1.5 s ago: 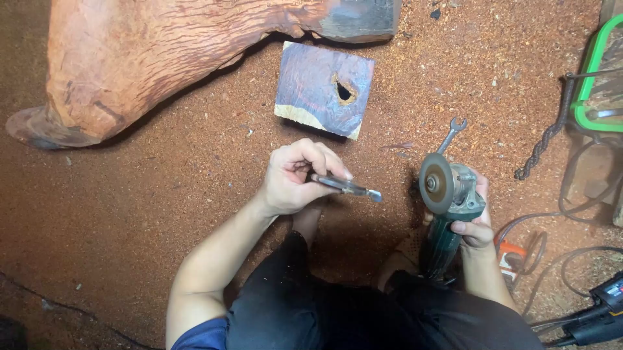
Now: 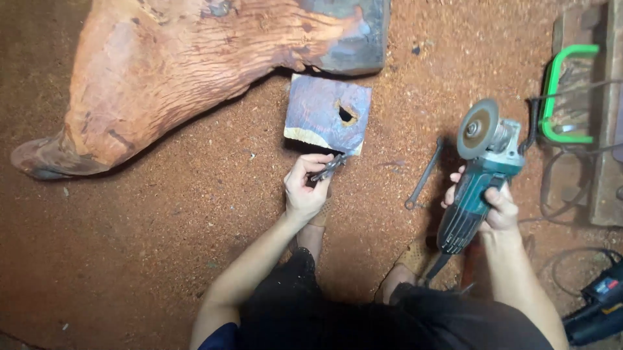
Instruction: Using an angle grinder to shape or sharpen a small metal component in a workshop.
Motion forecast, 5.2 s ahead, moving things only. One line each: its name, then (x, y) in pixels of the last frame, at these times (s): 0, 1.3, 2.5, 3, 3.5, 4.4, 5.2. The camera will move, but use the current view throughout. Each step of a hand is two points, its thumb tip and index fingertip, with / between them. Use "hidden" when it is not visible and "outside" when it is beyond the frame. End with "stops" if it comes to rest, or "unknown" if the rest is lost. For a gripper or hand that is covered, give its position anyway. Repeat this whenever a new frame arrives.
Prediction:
teal angle grinder with yellow disc: (489, 160) (449, 163) (410, 175) (407, 177) (406, 175) (403, 172) (406, 168)
small toothed metal cutter blade: (328, 168) (345, 165) (340, 162) (340, 160) stops
left hand: (330, 169)/(322, 170) (326, 166)/(336, 165) (333, 158)/(330, 169) stops
right hand: (490, 195)/(462, 170) (442, 199)/(475, 140) (416, 214)/(431, 165) (414, 214)/(429, 165) (413, 212)/(428, 164) (411, 207)/(425, 160) (414, 201)/(427, 155)

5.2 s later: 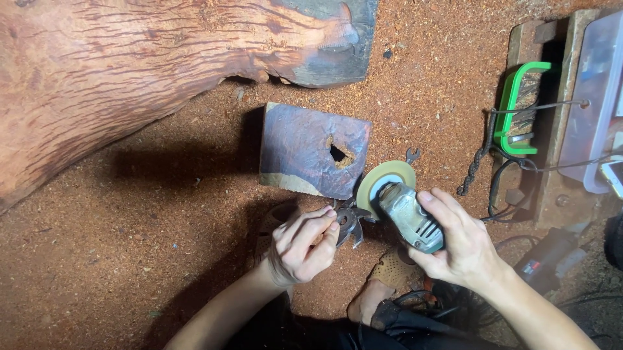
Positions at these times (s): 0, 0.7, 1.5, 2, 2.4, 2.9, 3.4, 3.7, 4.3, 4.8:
teal angle grinder with yellow disc: (402, 209) (401, 208) (463, 191) (469, 216) (459, 220) (430, 216) (450, 217) (445, 215) (412, 212) (432, 217)
small toothed metal cutter blade: (346, 220) (346, 219) (348, 219) (334, 221) (349, 224) (338, 224) (325, 229) (335, 234) (341, 221) (346, 224)
left hand: (334, 220)/(331, 229) (333, 220)/(331, 231) (342, 222)/(339, 223) (333, 221)/(328, 225) (327, 226)/(341, 225) (330, 224)/(335, 220) (329, 235)/(321, 228) (332, 228)/(334, 233) (334, 218)/(338, 223) (342, 229)/(337, 227)
right hand: (411, 245)/(430, 199) (409, 249)/(429, 198) (453, 233)/(504, 176) (461, 257)/(505, 203) (449, 259)/(492, 208) (435, 254)/(459, 206) (443, 254)/(478, 203) (442, 255)/(474, 202) (424, 257)/(433, 197) (430, 253)/(458, 206)

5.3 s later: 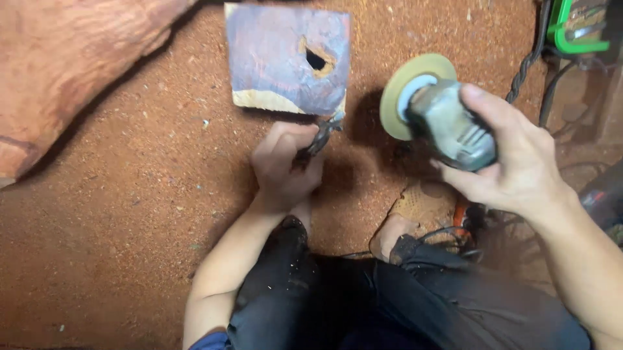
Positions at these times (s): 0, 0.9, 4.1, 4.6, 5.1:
teal angle grinder with yellow disc: (442, 117) (392, 133) hidden (390, 127) (391, 128)
left hand: (325, 139)/(315, 139) (306, 146)/(315, 143) (312, 144)/(318, 141) stops
right hand: (440, 161)/(472, 94) (410, 175)/(404, 110) unknown

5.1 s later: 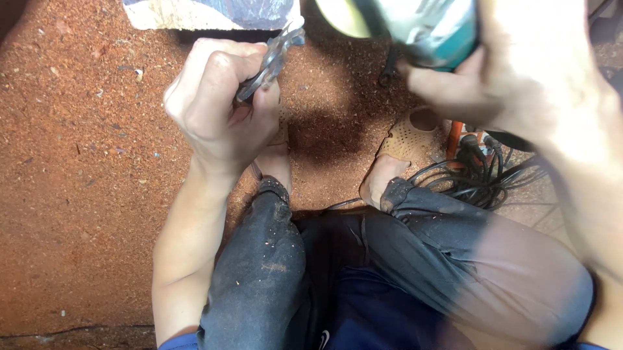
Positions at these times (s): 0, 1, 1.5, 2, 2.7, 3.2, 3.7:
teal angle grinder with yellow disc: (369, 35) (372, 37) (378, 31) (399, 28) (369, 37) (378, 30) (433, 21)

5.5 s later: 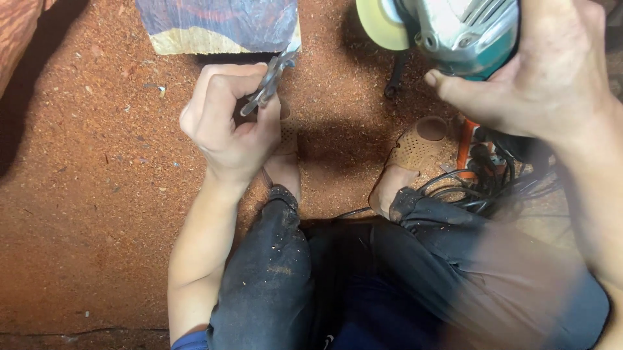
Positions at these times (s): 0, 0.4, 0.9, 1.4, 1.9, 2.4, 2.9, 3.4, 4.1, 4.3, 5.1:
teal angle grinder with yellow disc: (453, 29) (448, 17) (389, 35) (353, 54) (359, 50) (360, 50) (355, 53) (361, 48) (354, 54) (361, 49) (361, 48)
small toothed metal cutter blade: (270, 82) (254, 89) (270, 82) stops
left hand: (262, 92)/(257, 84) (264, 86)/(247, 83) (254, 81)/(263, 82) (257, 82)/(265, 81) (261, 87)/(265, 81) (261, 87)/(265, 81) (259, 86)/(265, 81) (256, 82)/(265, 80) (263, 90)/(264, 80) (263, 89)/(263, 81) (268, 92)/(263, 84)
right hand: (441, 70)/outside (442, 81)/outside (416, 100)/outside (385, 113)/(359, 15) (394, 105)/(373, 8) (393, 99)/(380, 13) (384, 106)/(363, 13) (398, 99)/(384, 10) (387, 97)/(379, 21) (394, 93)/(393, 27) (393, 92)/(389, 29)

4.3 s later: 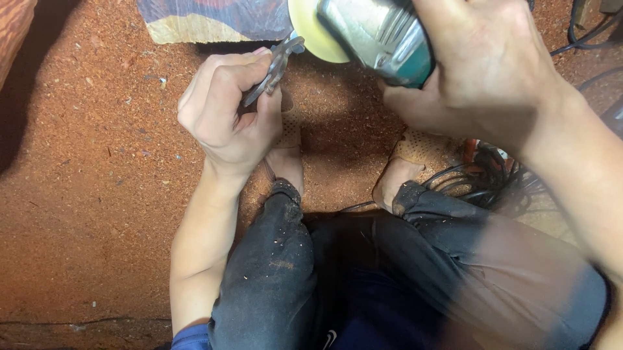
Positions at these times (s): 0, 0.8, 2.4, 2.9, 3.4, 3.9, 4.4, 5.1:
teal angle grinder with yellow disc: (368, 34) (368, 33) (359, 38) (360, 34) (478, 5) (448, 3) (376, 30) (369, 36)
small toothed metal cutter blade: (275, 67) (276, 66) (277, 70) (276, 70) (265, 71) (267, 79) (274, 67) (277, 67)
left hand: (265, 76)/(265, 68) (270, 79)/(265, 71) (267, 73)/(267, 69) (268, 75)/(268, 68) (257, 67)/(259, 65) stops
right hand: (402, 81)/(402, 10) (401, 80)/(398, 13) (395, 88)/(382, 1) (388, 90)/outside (461, 60)/outside (449, 86)/outside (409, 96)/outside (403, 93)/outside

